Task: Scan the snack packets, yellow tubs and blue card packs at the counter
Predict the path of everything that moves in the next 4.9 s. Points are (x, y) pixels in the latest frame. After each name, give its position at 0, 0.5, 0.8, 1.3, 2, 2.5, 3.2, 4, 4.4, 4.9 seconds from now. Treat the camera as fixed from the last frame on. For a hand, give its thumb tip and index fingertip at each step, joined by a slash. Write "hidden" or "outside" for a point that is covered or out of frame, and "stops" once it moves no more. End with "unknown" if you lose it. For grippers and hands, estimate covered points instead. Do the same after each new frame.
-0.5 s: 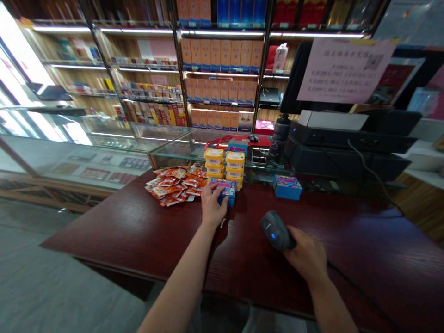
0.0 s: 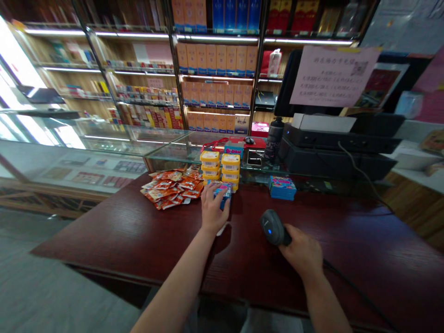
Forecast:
gray handheld barcode scanner: (275, 228) (277, 225) (276, 225) (275, 226) (277, 233) (276, 237) (280, 231) (280, 232) (279, 232) (277, 229)
blue card pack: (282, 183) (282, 183) (283, 182) (269, 181) (238, 194) (237, 195) (236, 181) (220, 189) (219, 187) (215, 186)
left hand: (228, 200)/(229, 191) (274, 195)/(284, 189) (280, 192)/(286, 188) (262, 187)/(263, 187) (242, 203)/(233, 200) (242, 202)/(233, 197) (238, 190)/(232, 188) (218, 199)/(221, 191) (218, 196)/(220, 191) (247, 205)/(255, 199)

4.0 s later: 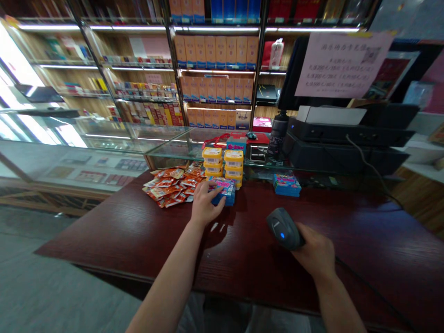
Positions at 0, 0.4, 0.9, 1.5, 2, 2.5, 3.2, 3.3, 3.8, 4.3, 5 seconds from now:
gray handheld barcode scanner: (286, 229) (285, 230) (283, 226) (278, 226) (278, 226) (279, 226) (283, 235) stops
blue card pack: (287, 181) (287, 181) (287, 181) (287, 179) (284, 180) (243, 182) (240, 188) (240, 188) (247, 187) (222, 179) (221, 182)
left hand: (222, 196)/(225, 188) (221, 193)/(223, 188) (251, 202)/(260, 195) (282, 191)/(290, 185) (279, 188)/(279, 189) (249, 191)/(239, 185) (245, 196)/(238, 192) (245, 196)/(238, 192) (248, 194)/(238, 190) (214, 182)/(223, 178) (223, 190)/(223, 186)

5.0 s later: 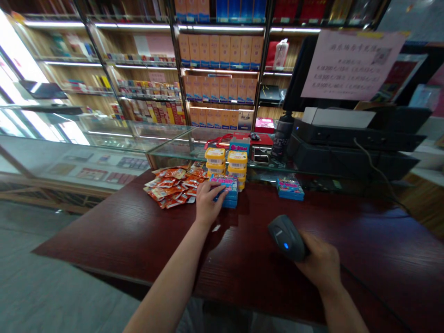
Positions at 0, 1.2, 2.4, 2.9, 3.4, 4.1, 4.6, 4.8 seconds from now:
gray handheld barcode scanner: (288, 239) (286, 226) (289, 233) (289, 236) (289, 234) (288, 235) (288, 236) (286, 232)
blue card pack: (290, 186) (289, 184) (249, 188) (247, 189) (239, 168) (224, 180) stops
left hand: (227, 192)/(227, 188) (285, 197)/(290, 190) (257, 198)/(246, 193) (256, 198)/(245, 193) (241, 180)/(236, 176) (224, 192)/(227, 184) (224, 190)/(225, 183) (230, 194)/(233, 186)

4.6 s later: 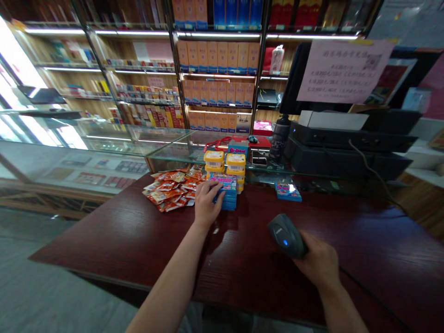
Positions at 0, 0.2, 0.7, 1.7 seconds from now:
gray handheld barcode scanner: (288, 237) (286, 233) (287, 226) (285, 230)
blue card pack: (288, 191) (288, 191) (288, 191) (282, 179)
left hand: (223, 192)/(224, 185) (229, 196)/(232, 188) (277, 203)/(286, 194) (270, 188)/(271, 184)

